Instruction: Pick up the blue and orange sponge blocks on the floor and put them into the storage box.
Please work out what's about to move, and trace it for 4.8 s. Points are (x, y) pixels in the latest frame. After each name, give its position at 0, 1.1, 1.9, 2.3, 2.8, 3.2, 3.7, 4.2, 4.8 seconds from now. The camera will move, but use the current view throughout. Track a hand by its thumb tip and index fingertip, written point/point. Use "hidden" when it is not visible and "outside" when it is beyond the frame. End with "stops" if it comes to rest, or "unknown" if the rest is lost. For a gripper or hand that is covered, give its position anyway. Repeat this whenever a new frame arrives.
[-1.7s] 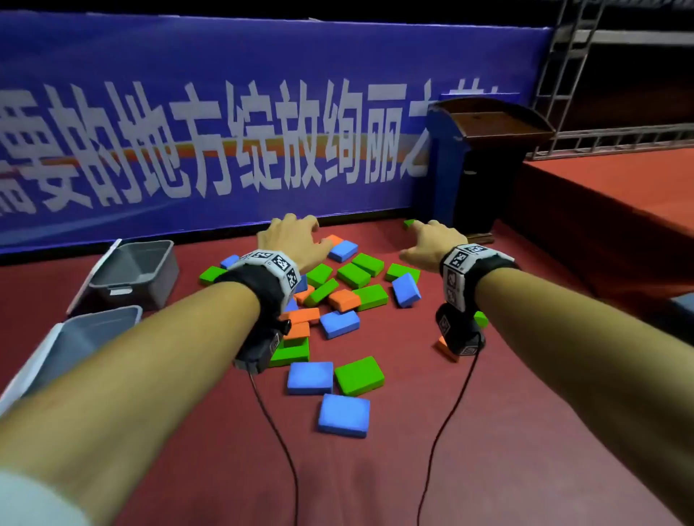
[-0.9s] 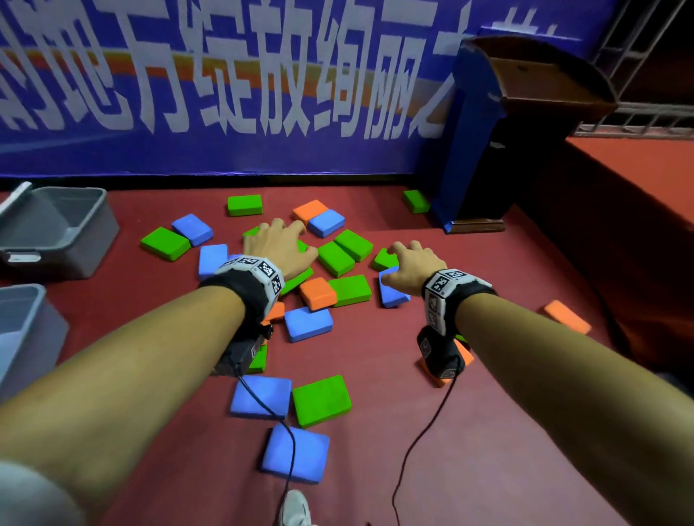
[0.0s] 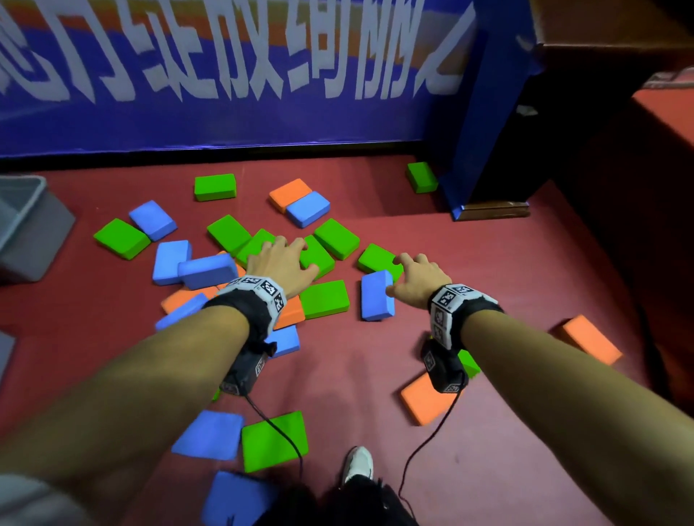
orange sponge block: (290, 312) (290, 312) (290, 312) (280, 304) (276, 302) (280, 293) (284, 245) (255, 200) (53, 336)
blue sponge block: (376, 295) (376, 295) (376, 295) (373, 292) (356, 285) (349, 275) (337, 234) (319, 194) (200, 251)
left hand: (312, 265)/(303, 246) (311, 276)/(302, 266) (319, 306)/(310, 291) (304, 310)/(299, 295) (299, 303)/(293, 292) (294, 299)/(290, 289) (295, 251)/(279, 234) (272, 210)/(244, 187) (116, 342)/(18, 330)
right hand: (387, 288)/(397, 262) (342, 277)/(349, 264) (369, 291)/(384, 277) (369, 289)/(384, 280) (351, 287)/(351, 270) (341, 277)/(340, 260) (328, 229)/(325, 206) (312, 183)/(301, 146) (187, 244)/(135, 191)

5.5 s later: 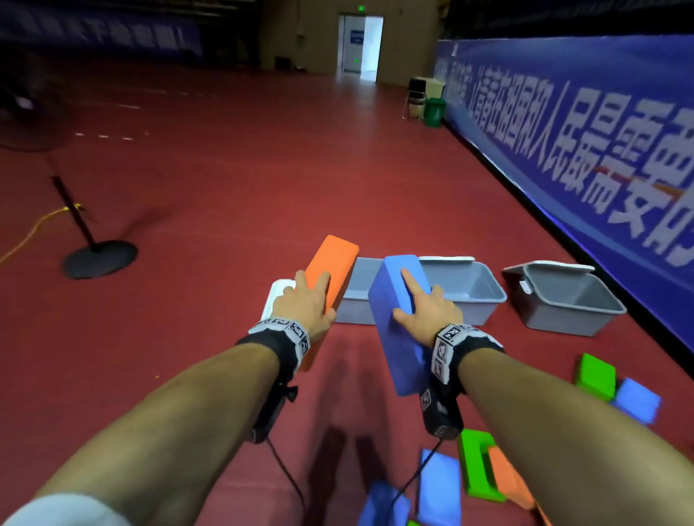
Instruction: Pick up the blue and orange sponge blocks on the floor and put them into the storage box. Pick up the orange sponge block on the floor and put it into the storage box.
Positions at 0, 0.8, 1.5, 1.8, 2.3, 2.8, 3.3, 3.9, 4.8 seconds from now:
orange sponge block: (329, 284) (338, 224) (337, 221) (341, 232) (343, 267) (343, 267) (343, 267) (343, 267) hidden
blue sponge block: (399, 320) (387, 243) (364, 235) (365, 241) (359, 280) (359, 280) (359, 280) (359, 280) hidden
left hand: (330, 307)/(323, 273) (344, 217)/(343, 200) (332, 207)/(333, 195) (343, 216)/(340, 208) (346, 247)/(339, 237) (339, 234)/(336, 227) (374, 224)/(377, 217) (467, 284)/(478, 281) (562, 316)/(575, 317)
right hand: (396, 309)/(404, 267) (383, 223)/(389, 202) (356, 208)/(365, 196) (358, 215)/(367, 205) (357, 246)/(368, 237) (356, 240)/(364, 234) (390, 238)/(403, 232) (477, 313)/(503, 318) (567, 359)/(602, 373)

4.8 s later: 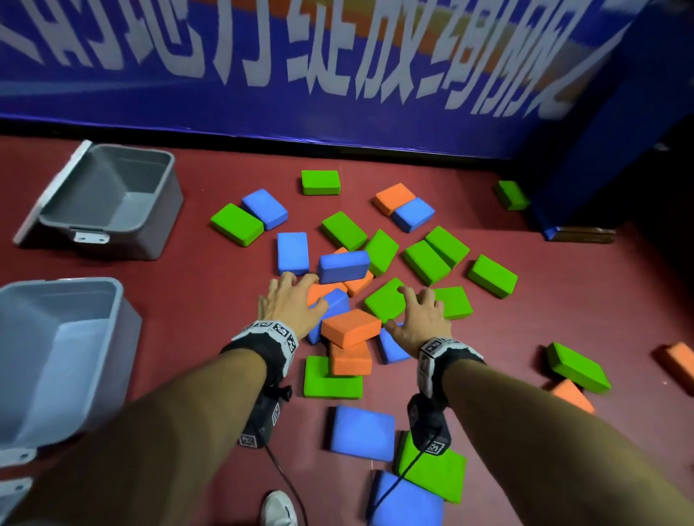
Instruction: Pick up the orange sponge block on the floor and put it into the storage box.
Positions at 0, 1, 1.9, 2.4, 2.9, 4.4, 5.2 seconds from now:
orange sponge block: (350, 326) (350, 326) (352, 327) (351, 322) (351, 314) outside outside
orange sponge block: (350, 358) (350, 358) (346, 361) (347, 357) (348, 354) outside outside
left hand: (322, 296)/(315, 275) (350, 309)/(347, 291) (348, 345)/(344, 322) (346, 345)/(346, 318) (340, 334)/(341, 313) outside outside
right hand: (387, 323)/(403, 291) (380, 324)/(389, 301) (351, 350)/(360, 342) (352, 348)/(365, 338) (351, 351)/(365, 340) outside outside

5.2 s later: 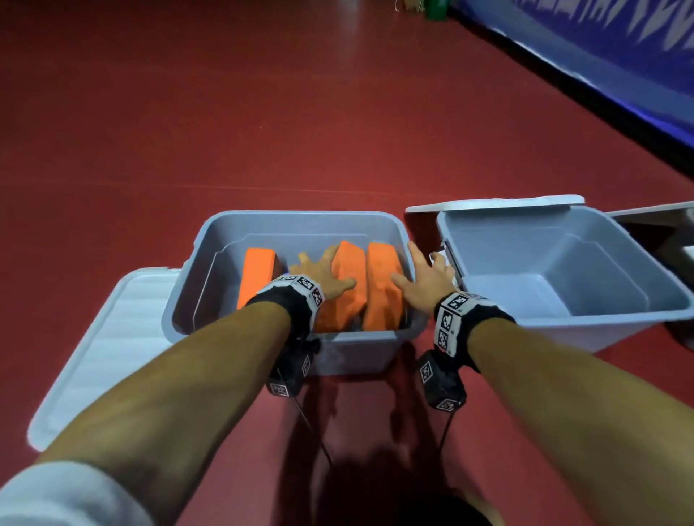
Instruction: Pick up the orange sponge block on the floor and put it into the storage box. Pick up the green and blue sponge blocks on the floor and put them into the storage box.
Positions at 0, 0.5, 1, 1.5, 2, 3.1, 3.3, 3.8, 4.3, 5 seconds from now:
orange sponge block: (345, 286) (333, 293) (322, 300) stops
orange sponge block: (383, 286) (379, 306) stops
left hand: (353, 280)/(332, 243) (407, 283)/(401, 251) outside outside outside outside outside outside outside outside
right hand: (393, 273)/(412, 241) (469, 302)/(486, 266) outside outside outside outside outside outside outside outside

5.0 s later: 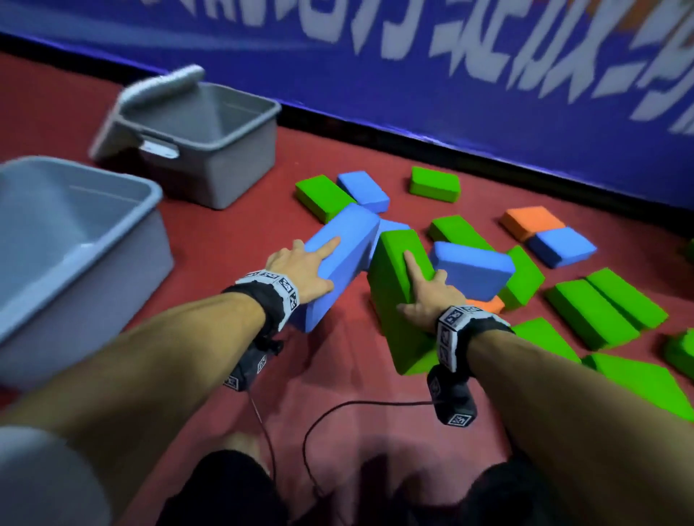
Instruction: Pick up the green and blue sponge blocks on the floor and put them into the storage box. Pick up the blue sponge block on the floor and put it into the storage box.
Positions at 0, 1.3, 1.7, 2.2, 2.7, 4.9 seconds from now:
green sponge block: (403, 298) outside outside stops
right hand: (397, 305)/(408, 250) outside outside outside (346, 292)/(364, 256) outside

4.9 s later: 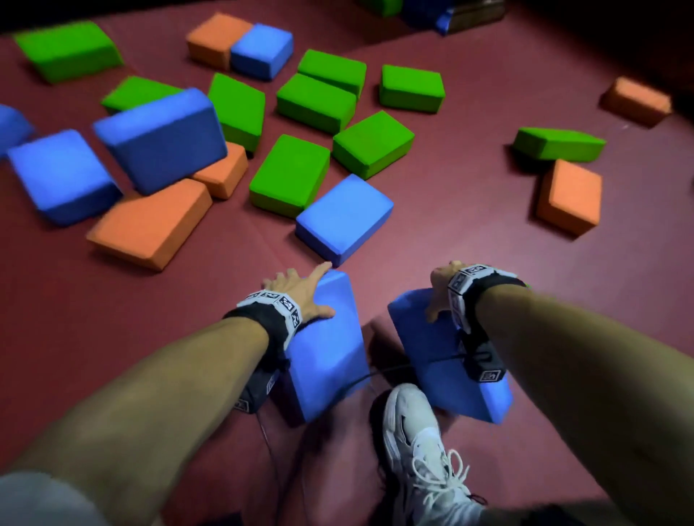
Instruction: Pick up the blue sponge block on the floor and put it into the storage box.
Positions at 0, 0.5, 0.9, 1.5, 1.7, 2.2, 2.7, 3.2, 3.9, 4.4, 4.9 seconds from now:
blue sponge block: (325, 345) (171, 304) (130, 319) outside outside hidden hidden hidden hidden hidden hidden
blue sponge block: (447, 356) (262, 276) (241, 293) outside outside hidden hidden hidden hidden hidden hidden
left hand: (334, 310)/(327, 262) (211, 278)/(201, 232) (166, 309)/(153, 253) outside unknown
right hand: (428, 308)/(436, 290) (261, 284)/(264, 216) (232, 296)/(229, 232) outside outside unknown

